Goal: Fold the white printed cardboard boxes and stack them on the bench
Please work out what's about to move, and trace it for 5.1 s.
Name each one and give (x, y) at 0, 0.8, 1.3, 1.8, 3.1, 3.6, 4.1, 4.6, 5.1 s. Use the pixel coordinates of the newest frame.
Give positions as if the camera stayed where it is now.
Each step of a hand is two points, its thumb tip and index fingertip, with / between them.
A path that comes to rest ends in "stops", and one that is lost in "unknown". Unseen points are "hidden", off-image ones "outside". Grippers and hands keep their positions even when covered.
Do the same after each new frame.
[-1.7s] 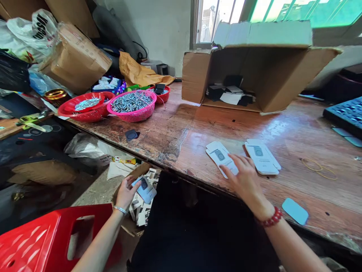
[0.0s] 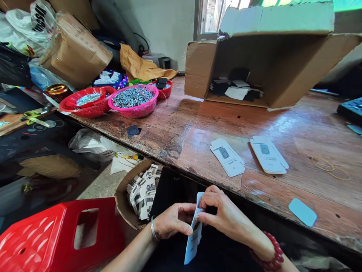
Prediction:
white printed cardboard box: (195, 227) (191, 214) (194, 215) (194, 232) (197, 239) (189, 234) (144, 181) (136, 179) (136, 179)
white printed cardboard box: (227, 156) (227, 156) (227, 156) (227, 156) (227, 156) (227, 156) (224, 154) (222, 162) (193, 211)
left hand: (195, 239)/(208, 214) (191, 203)/(192, 206) (192, 209)/(185, 195) (192, 218)/(187, 221) (195, 234)/(197, 224) (189, 217)/(189, 214) (150, 178)/(144, 174) (189, 192)/(194, 186) (189, 205)/(203, 198)
right hand: (195, 215)/(203, 220) (195, 209)/(199, 223) (205, 203)/(203, 197) (200, 213)/(199, 221) (203, 229)/(197, 221) (196, 225)/(190, 213) (223, 161)/(227, 152) (227, 161)/(226, 156) (202, 201)/(204, 188)

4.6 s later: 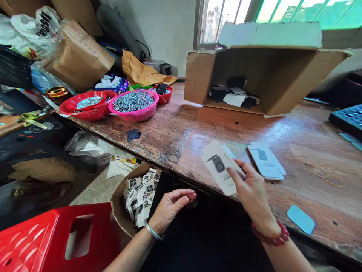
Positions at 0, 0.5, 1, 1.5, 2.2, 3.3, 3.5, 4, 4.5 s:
white printed cardboard box: (222, 168) (194, 218) (191, 229) (193, 219) (198, 233) (198, 244) (197, 246) (194, 244) (145, 185)
left hand: (189, 198)/(193, 192) (189, 212)/(203, 204) (193, 214)/(195, 221) (193, 208)/(191, 210) (193, 227)/(192, 214) (195, 222)/(195, 226) (195, 230)/(195, 232) (189, 225)/(190, 220) (153, 183)/(149, 179)
right hand: (226, 167)/(225, 162) (202, 208)/(204, 194) (194, 213)/(202, 221) (194, 213)/(201, 224) (203, 218)/(200, 223) (199, 221)/(197, 228) (199, 224)/(196, 230) (199, 230)/(191, 220) (225, 163)/(235, 156)

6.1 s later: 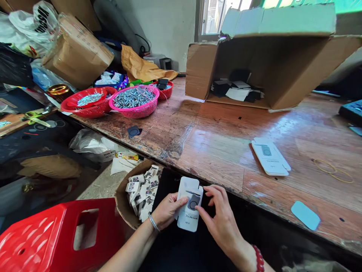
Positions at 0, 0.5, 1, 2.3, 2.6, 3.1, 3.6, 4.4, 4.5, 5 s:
white printed cardboard box: (189, 204) (198, 219) (196, 234) (195, 240) (196, 242) (155, 193) hidden hidden hidden hidden
white printed cardboard box: (270, 156) (270, 156) (270, 156) (270, 156) (270, 156) (270, 156) (267, 153) (205, 198) (201, 201) (198, 230)
left hand: (190, 201)/(194, 205) (193, 214)/(188, 195) (192, 223)/(189, 223) (192, 231)/(193, 225) (192, 232)/(194, 229) (148, 185)/(145, 184) (154, 182)/(153, 180) (198, 206)/(213, 196) (192, 205)/(211, 199) (200, 235)/(208, 225)
right hand: (200, 203)/(202, 191) (202, 211)/(203, 204) (203, 216)/(203, 228) (200, 228)/(193, 222) (200, 231)/(198, 231) (226, 196)/(220, 186) (258, 157)/(275, 147) (202, 216)/(209, 186) (198, 216)/(203, 190) (200, 221)/(204, 217)

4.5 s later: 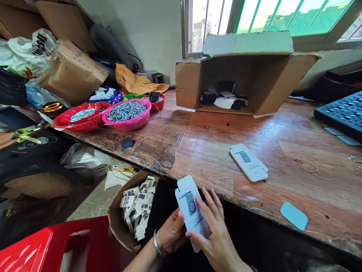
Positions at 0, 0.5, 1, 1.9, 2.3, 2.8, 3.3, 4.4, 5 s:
white printed cardboard box: (192, 210) (190, 241) (186, 221) (190, 233) (189, 249) (188, 252) (189, 253) (127, 197) (128, 219)
white printed cardboard box: (249, 162) (249, 162) (249, 162) (249, 162) (249, 162) (249, 162) (249, 162) (245, 160) (212, 188)
left hand: (182, 215)/(203, 207) (191, 246)/(202, 235) (189, 215)/(191, 213) (186, 228)/(184, 210) (185, 232)/(183, 239) (188, 235)/(187, 237) (187, 231)/(190, 235) (135, 191)/(130, 189) (191, 212)/(197, 190)
right hand: (192, 226)/(195, 198) (193, 232)/(197, 227) (193, 218)/(194, 230) (199, 222)/(198, 216) (197, 228)/(198, 240) (196, 234)/(194, 239) (192, 229)/(191, 237) (241, 165)/(250, 156) (214, 200)/(222, 180)

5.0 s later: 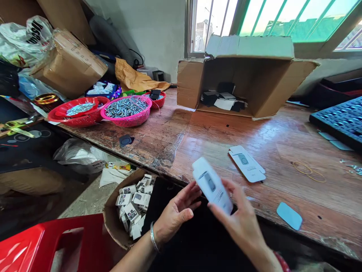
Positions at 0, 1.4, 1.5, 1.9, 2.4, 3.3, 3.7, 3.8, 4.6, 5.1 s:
white printed cardboard box: (212, 187) (187, 223) (188, 229) (190, 241) (190, 251) (191, 257) (190, 260) (189, 258) hidden hidden
white printed cardboard box: (247, 164) (247, 164) (247, 164) (247, 164) (247, 164) (247, 164) (247, 164) (247, 164) (243, 161) (211, 191)
left hand: (191, 211)/(197, 189) (190, 213)/(185, 208) (190, 218)/(181, 206) (191, 238)/(184, 223) (191, 233)/(188, 226) (189, 238)/(192, 239) (190, 253)/(193, 245) (192, 250)/(193, 241) (159, 192)/(157, 191) (197, 209)/(205, 187)
right hand: (213, 199)/(222, 180) (191, 222)/(190, 231) (194, 224)/(193, 219) (200, 226)/(198, 228) (196, 229)/(195, 230) (196, 233)/(195, 243) (197, 248)/(191, 251) (197, 248)/(189, 243) (240, 167)/(251, 159) (212, 204)/(221, 185)

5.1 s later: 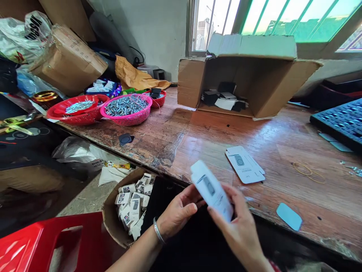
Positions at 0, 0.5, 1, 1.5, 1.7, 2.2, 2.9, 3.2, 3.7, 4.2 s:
white printed cardboard box: (212, 191) (195, 234) (193, 240) (191, 233) (185, 219) (192, 232) (191, 249) (190, 247) (191, 257) (191, 258)
left hand: (197, 209)/(205, 187) (193, 228)/(208, 222) (193, 237)/(205, 230) (191, 223)/(196, 223) (185, 212)/(189, 218) (189, 223)/(183, 205) (186, 233)/(185, 237) (187, 231)/(186, 216) (191, 235)/(192, 236) (189, 245)/(193, 245)
right hand: (212, 204)/(221, 185) (200, 220)/(200, 209) (206, 226)/(203, 221) (196, 221)/(198, 222) (194, 217)/(194, 209) (200, 223)/(199, 214) (199, 232)/(198, 248) (200, 224)/(195, 214) (195, 235)/(195, 240) (197, 244)/(192, 246)

